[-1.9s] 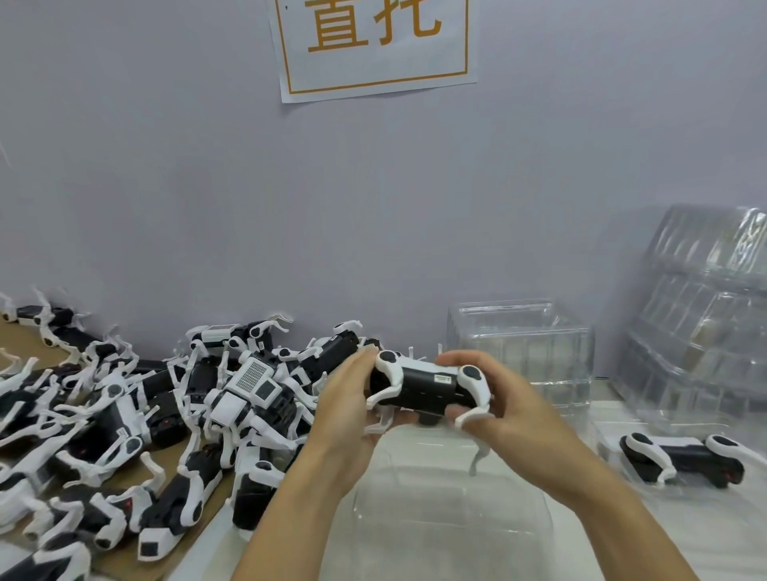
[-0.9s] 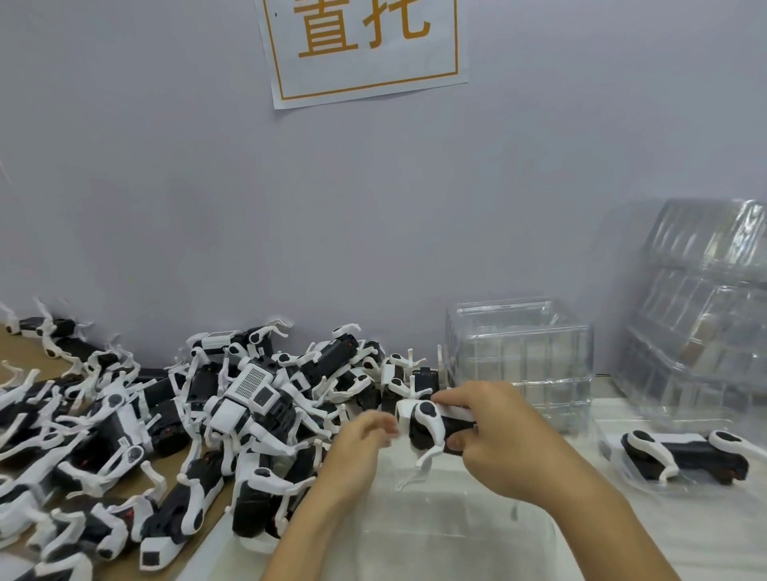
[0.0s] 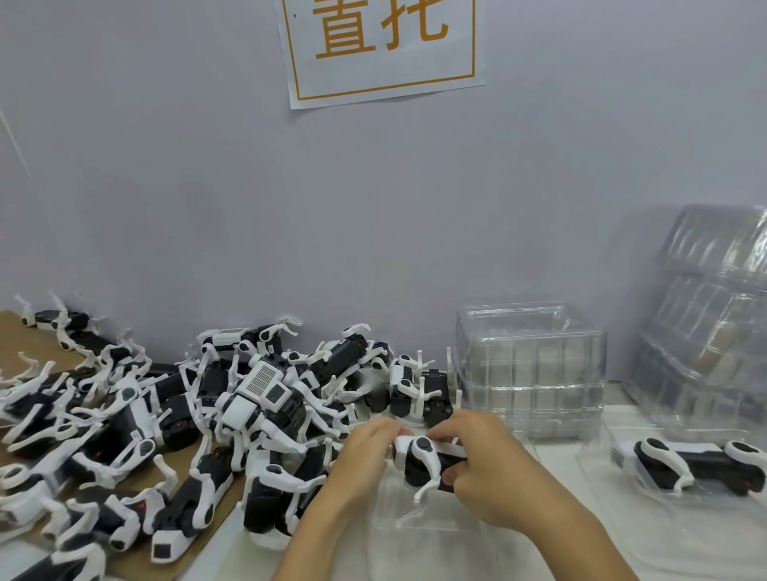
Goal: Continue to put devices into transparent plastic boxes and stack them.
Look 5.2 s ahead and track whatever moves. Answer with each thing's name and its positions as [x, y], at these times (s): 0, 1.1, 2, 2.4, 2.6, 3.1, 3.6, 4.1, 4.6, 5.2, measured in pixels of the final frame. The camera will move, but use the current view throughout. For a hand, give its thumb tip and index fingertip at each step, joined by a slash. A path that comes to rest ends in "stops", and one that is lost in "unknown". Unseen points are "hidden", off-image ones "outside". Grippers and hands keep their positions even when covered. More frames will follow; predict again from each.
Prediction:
black and white robot dog: [441, 464] [453, 483] [454, 467] [459, 475] [459, 475] [465, 470] [464, 473] [476, 397] [440, 364] [399, 348]
clear plastic tray: [453, 509] [456, 516] [450, 503] [460, 509] [465, 507] [467, 494] [466, 496] [483, 412] [483, 364] [397, 368]
left hand: [397, 427]/[417, 443] [399, 473]/[414, 444] [514, 482]/[497, 452] [399, 413]/[376, 409] [409, 444]/[380, 455] [502, 481]/[481, 438] [489, 534]/[478, 454] [488, 473]/[492, 390] [474, 411]/[448, 347] [335, 357]/[375, 335]
right hand: [456, 465]/[431, 469] [455, 479]/[433, 464] [492, 454]/[487, 431] [511, 445]/[497, 429] [520, 442]/[507, 421] [505, 441]/[513, 416] [500, 436]/[508, 418] [556, 345]/[543, 355] [609, 330]/[581, 325] [539, 354]/[518, 351]

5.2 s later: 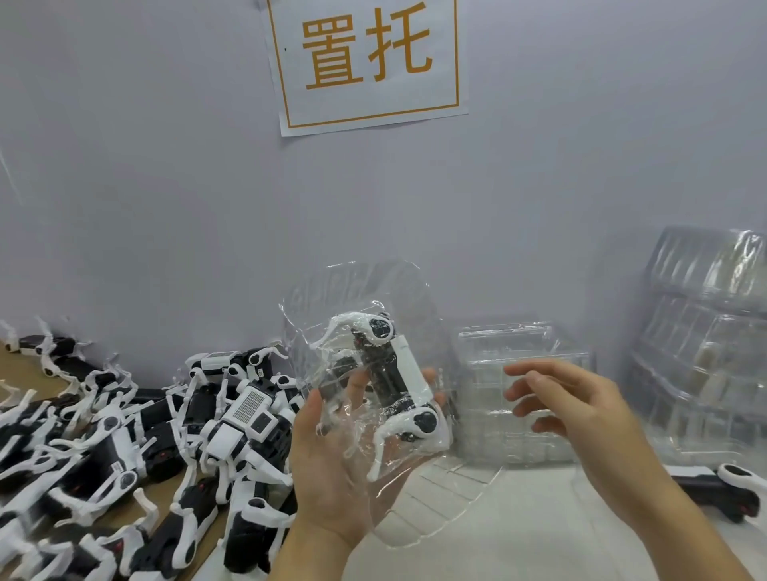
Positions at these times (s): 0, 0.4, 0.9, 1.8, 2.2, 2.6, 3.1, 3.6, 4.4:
black and white robot dog: [386, 374] [451, 434] [494, 502] [522, 488] [515, 485] [523, 485] stops
clear plastic tray: [383, 395] [444, 451] [507, 531] [540, 526] [530, 522] stops
clear plastic tray: [518, 356] [518, 356] [518, 356] [518, 356] [518, 356] [518, 356] [523, 361] [524, 344] [508, 274]
left hand: [321, 385]/[362, 362] [446, 465]/[450, 420] [526, 511]/[479, 430] [472, 475]/[470, 492] [467, 469]/[456, 466] [442, 446]/[441, 437] [514, 375]/[509, 341] [495, 332]/[500, 335] [474, 284]/[477, 275]
right hand: [527, 378]/[506, 376] [552, 364]/[525, 355] [519, 369]/[499, 359] [494, 377]/[475, 366] [497, 382]/[476, 370] [504, 424]/[483, 419] [518, 433]/[497, 429] [528, 426]/[509, 407] [527, 417]/[514, 401]

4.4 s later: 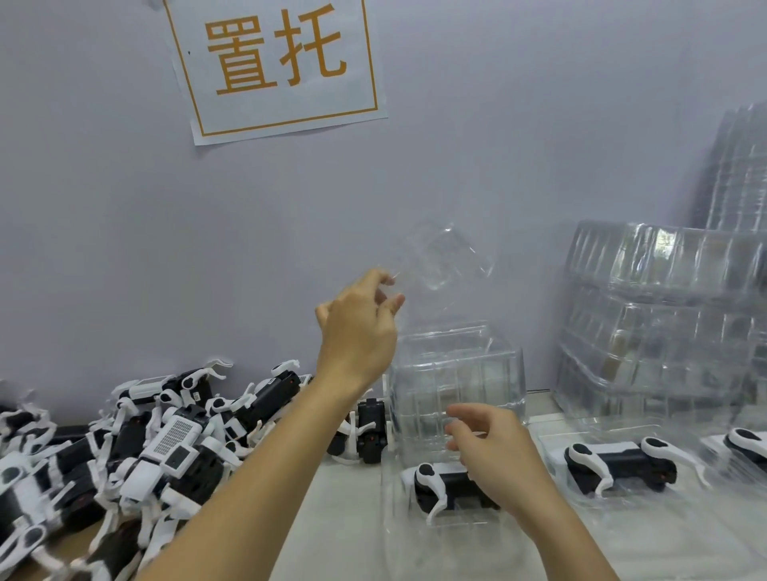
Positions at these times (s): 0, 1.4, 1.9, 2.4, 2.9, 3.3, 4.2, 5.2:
clear plastic tray: [429, 278] [416, 436] [389, 430] [423, 481] [396, 514] [387, 521] [361, 538] [361, 538]
black and white robot dog: [193, 474] [193, 474] [193, 474] [187, 469] [181, 464] [229, 400] [352, 403] [385, 352]
left hand: [394, 291]/[397, 281] [385, 431]/[364, 368] [319, 399]/[322, 385] [246, 385]/[242, 369] [208, 455]/[201, 426] [230, 395]/[219, 378] [328, 433]/[328, 380] [294, 398]/[306, 390]
right hand: [455, 419]/[444, 403] [461, 403]/[450, 337] [425, 407]/[430, 339] [448, 436]/[451, 384] [417, 459]/[426, 413] [406, 468]/[420, 401] [376, 423]/[341, 384] [392, 371]/[374, 353]

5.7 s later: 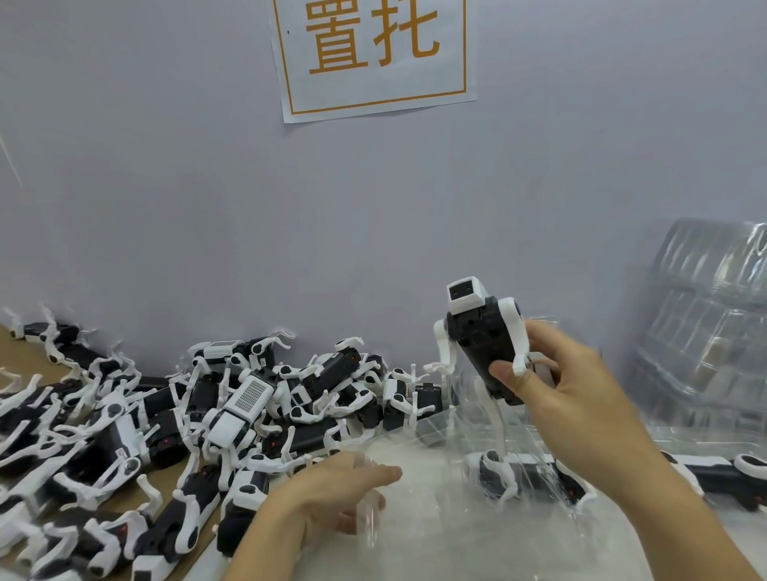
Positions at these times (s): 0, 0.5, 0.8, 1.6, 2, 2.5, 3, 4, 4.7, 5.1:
clear plastic tray: [467, 503] [441, 459] [452, 442] [445, 421] [440, 425] [430, 510] outside outside stops
black and white robot dog: [485, 341] [493, 335] [493, 333] [453, 392] [451, 389] [452, 447] [380, 534] [391, 578] outside outside
left hand: [400, 475]/[384, 481] [390, 422]/[392, 400] [399, 396]/[394, 388] [393, 350]/[394, 361] [385, 340]/[396, 354] [398, 393]/[412, 409] [327, 486]/[334, 507] [333, 525]/[360, 520] stops
right hand: [489, 360]/[480, 340] [492, 350]/[483, 329] [495, 351]/[484, 329] [455, 412]/[441, 380] [452, 414]/[438, 368] [439, 485]/[432, 433] [374, 572]/[362, 499] outside/[336, 533] outside/[342, 547] outside/[431, 563]

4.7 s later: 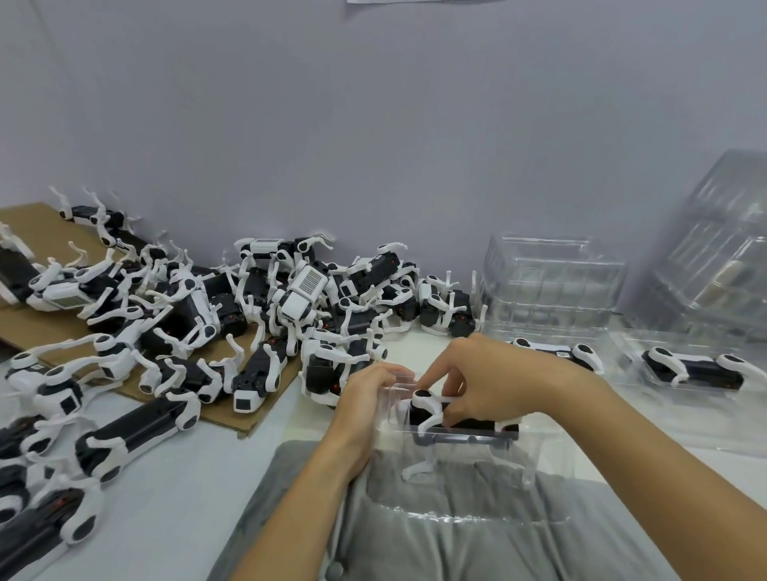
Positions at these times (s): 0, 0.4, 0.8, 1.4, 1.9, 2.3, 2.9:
left hand: [389, 381]/[412, 379] [390, 379]/[413, 378] [389, 380]/[413, 379] [391, 382]/[415, 378] [390, 382]/[413, 378] [390, 382]/[415, 378] [427, 388]/[421, 385]
right hand: [436, 416]/[409, 388] [483, 416]/[477, 402] [481, 425]/[476, 402] [414, 420]/[415, 388] [456, 398]/[454, 380] [490, 436]/[489, 407] [501, 390]/[486, 371]

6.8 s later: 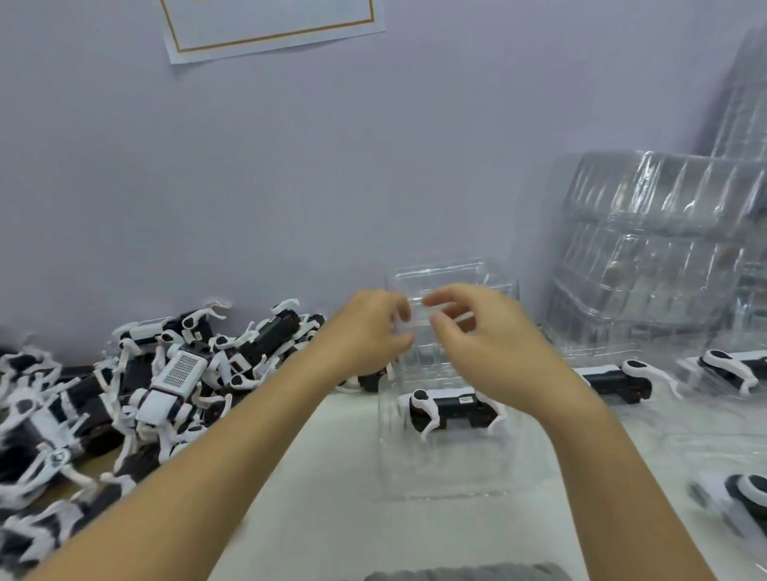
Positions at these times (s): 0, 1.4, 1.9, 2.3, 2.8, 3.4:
clear plastic tray: [453, 294] [469, 248] [418, 283] [415, 286] [407, 280] [411, 223]
clear plastic tray: [455, 302] [464, 262] [427, 290] [424, 293] [431, 293] [566, 277]
left hand: [419, 331]/[413, 319] [410, 262]/[424, 266] [368, 282]/[390, 295] [363, 282]/[384, 295] [348, 273]/[367, 288] [377, 235]/[384, 237]
right hand: [430, 310]/[412, 302] [472, 277]/[462, 280] [447, 294]/[429, 291] [449, 293]/[425, 297] [454, 290]/[435, 295] [614, 276]/[612, 249]

